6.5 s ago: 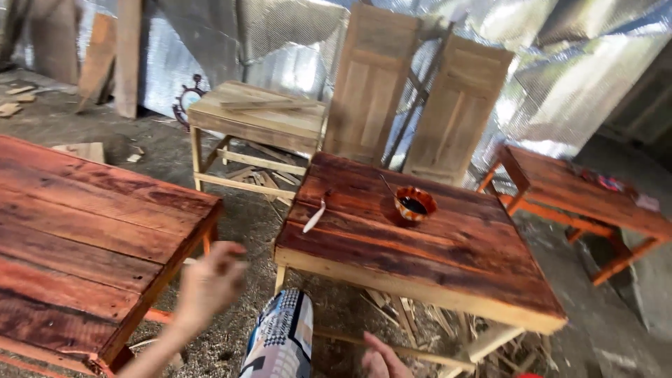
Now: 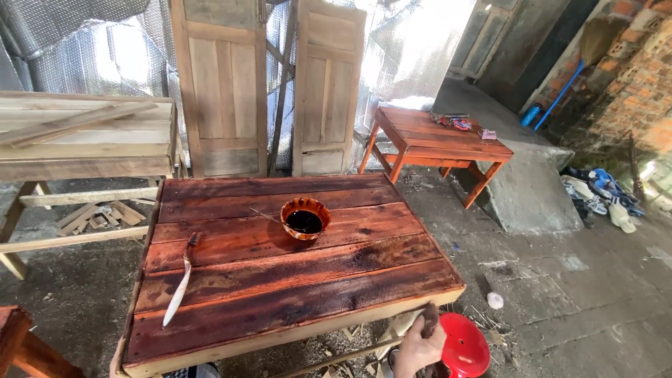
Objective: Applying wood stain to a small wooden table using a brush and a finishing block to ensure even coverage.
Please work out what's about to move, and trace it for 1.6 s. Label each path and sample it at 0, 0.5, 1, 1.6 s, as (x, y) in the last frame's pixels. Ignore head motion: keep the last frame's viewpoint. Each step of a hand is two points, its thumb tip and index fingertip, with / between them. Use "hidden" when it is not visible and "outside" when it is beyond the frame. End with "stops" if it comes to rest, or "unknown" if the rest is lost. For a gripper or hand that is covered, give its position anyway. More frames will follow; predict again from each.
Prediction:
brown sanding block: (430, 318) (420, 315) (412, 315) (412, 309)
right hand: (424, 318)/(425, 321) (417, 316)/(428, 304) (397, 320)/(414, 303) (406, 313)/(419, 304)

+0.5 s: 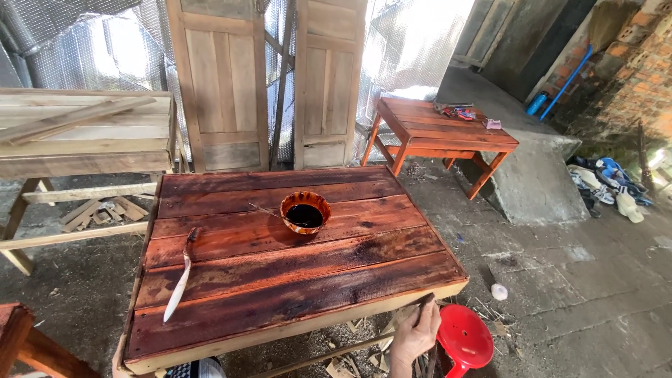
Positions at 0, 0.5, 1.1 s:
right hand: (422, 309)/(433, 297) (402, 313)/(418, 296) (411, 306)/(424, 297)

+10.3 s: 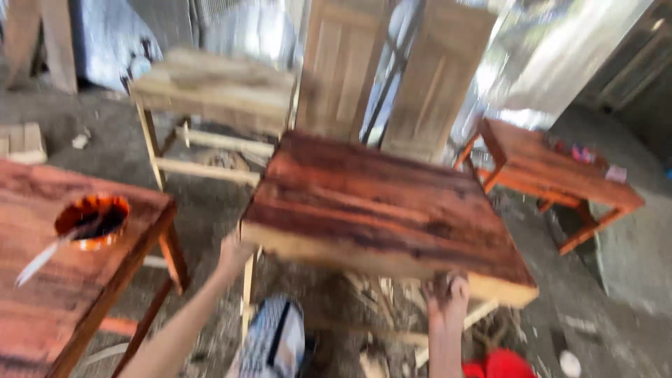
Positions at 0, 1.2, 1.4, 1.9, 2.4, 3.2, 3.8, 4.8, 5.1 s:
small wooden table with dark red stained top and bare legs: (383, 212) (380, 168) (377, 165) (379, 163) (383, 163) (382, 151) (386, 154) (390, 163) (391, 158)
brown sanding block: (443, 285) (447, 223) (434, 204) (425, 191) (374, 185) (414, 171) (313, 156) (281, 157) (382, 176)
left hand: (252, 244)/(252, 231) (264, 196)/(249, 171) (263, 197)/(255, 173) (265, 195)/(249, 166) (268, 193)/(252, 163) (270, 179)/(254, 148) (270, 181)/(253, 150) (267, 185)/(252, 152) (275, 188)/(261, 164)
right hand: (445, 281)/(456, 288) (454, 223)/(456, 224) (431, 202)/(435, 201) (413, 205)/(418, 183) (377, 206)/(373, 180) (401, 184)/(412, 159) (325, 184)/(317, 151) (300, 189)/(277, 150) (366, 192)/(382, 167)

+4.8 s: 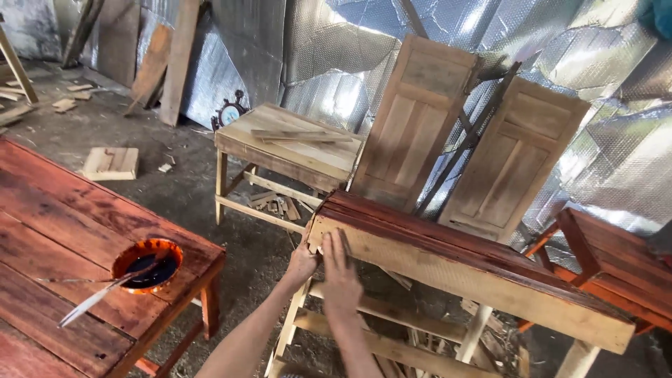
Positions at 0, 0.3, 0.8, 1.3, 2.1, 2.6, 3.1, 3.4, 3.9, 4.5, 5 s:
small wooden table with dark red stained top and bare legs: (457, 262) (459, 254) (446, 247) (430, 247) (431, 249) (429, 251) (431, 249) (428, 251) (436, 252) (432, 244) (430, 246)
brown sanding block: (337, 243) (450, 287) (492, 294) (564, 314) (624, 328) (529, 307) (565, 315) (511, 300) (556, 300) (587, 309) (559, 307)
left hand: (316, 264)/(308, 225) (324, 267)/(315, 237) (320, 262)/(321, 250) (314, 263)/(313, 257) (310, 264)/(308, 256) (312, 264)/(310, 258) (310, 264)/(308, 256) (310, 264)/(308, 257) (313, 268)/(312, 263) stops
right hand: (351, 280)/(335, 235) (427, 299)/(451, 276) (462, 316)/(485, 283) (541, 342)/(561, 306) (604, 320)/(590, 332) (531, 321)/(550, 298) (563, 348)/(575, 312) (538, 316)/(534, 287) (565, 302)/(543, 310) (563, 330)/(588, 298) (542, 329)/(551, 292)

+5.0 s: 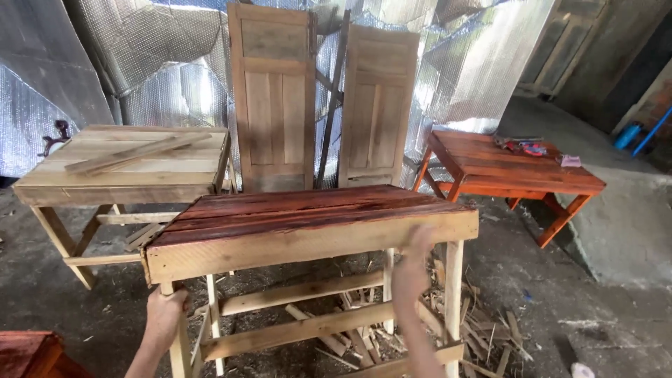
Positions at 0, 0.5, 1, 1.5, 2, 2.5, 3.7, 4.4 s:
small wooden table with dark red stained top and bare legs: (310, 223) (307, 225) (310, 221) (309, 220) (308, 215) (310, 216) (305, 205) (292, 210)
brown sanding block: (419, 236) (339, 256) (386, 241) (454, 232) (458, 230) (412, 225) (312, 232) (213, 312)
left hand: (186, 296)/(183, 296) (180, 297)/(177, 297) (182, 296)/(180, 296) (183, 297)/(181, 297) (184, 283)/(181, 286) (186, 286)/(185, 286) (195, 268)/(181, 255) (199, 327)/(195, 308)
right hand: (412, 262)/(409, 226) (363, 271)/(353, 250) (394, 257)/(390, 244) (443, 264)/(455, 229) (445, 248)/(466, 222) (413, 251)/(414, 219) (315, 259)/(304, 222) (221, 322)/(224, 303)

